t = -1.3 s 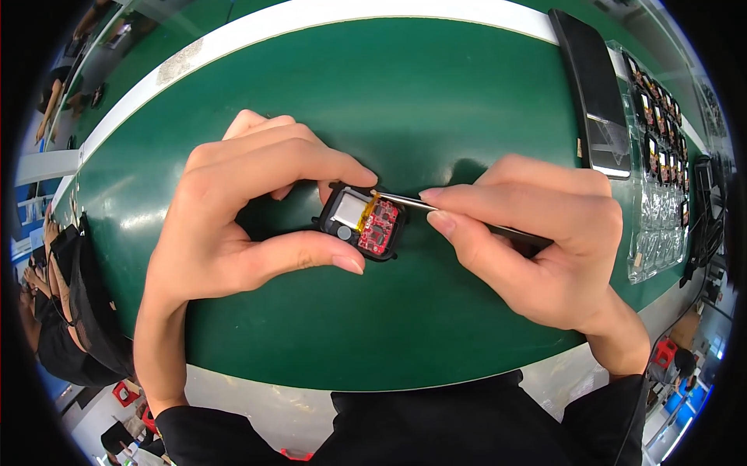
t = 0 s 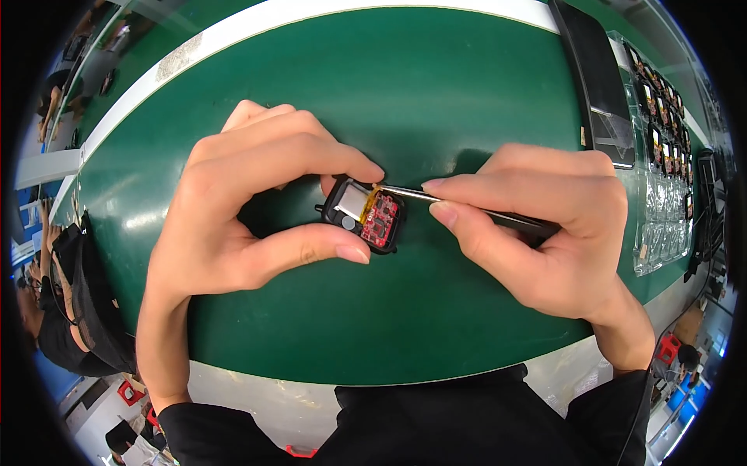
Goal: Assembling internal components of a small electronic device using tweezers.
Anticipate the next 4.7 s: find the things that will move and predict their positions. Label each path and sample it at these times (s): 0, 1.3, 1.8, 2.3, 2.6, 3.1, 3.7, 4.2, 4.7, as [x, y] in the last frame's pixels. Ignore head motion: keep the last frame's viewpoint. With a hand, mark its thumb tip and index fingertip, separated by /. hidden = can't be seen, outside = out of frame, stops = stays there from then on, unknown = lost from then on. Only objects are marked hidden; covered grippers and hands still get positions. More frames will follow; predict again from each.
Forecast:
open black smartwatch case with red circuit board: [363, 214] [367, 219] [365, 222] [363, 219] [362, 220] [372, 209] [378, 203] [375, 204] [391, 199]
left hand: [355, 280]/[348, 175] [357, 285]/[353, 178] [360, 282]/[355, 184] [357, 282]/[350, 182] [355, 280]/[348, 178] [360, 258]/[360, 170] [367, 245]/[365, 162] [361, 244]/[365, 166] [385, 243]/[395, 168]
right hand: [458, 209]/[440, 192] [459, 215]/[441, 197] [459, 215]/[442, 196] [453, 218]/[434, 202] [455, 216]/[437, 199] [460, 210]/[444, 189] [454, 208]/[440, 192] [456, 203]/[448, 176] [434, 224]/[472, 209]

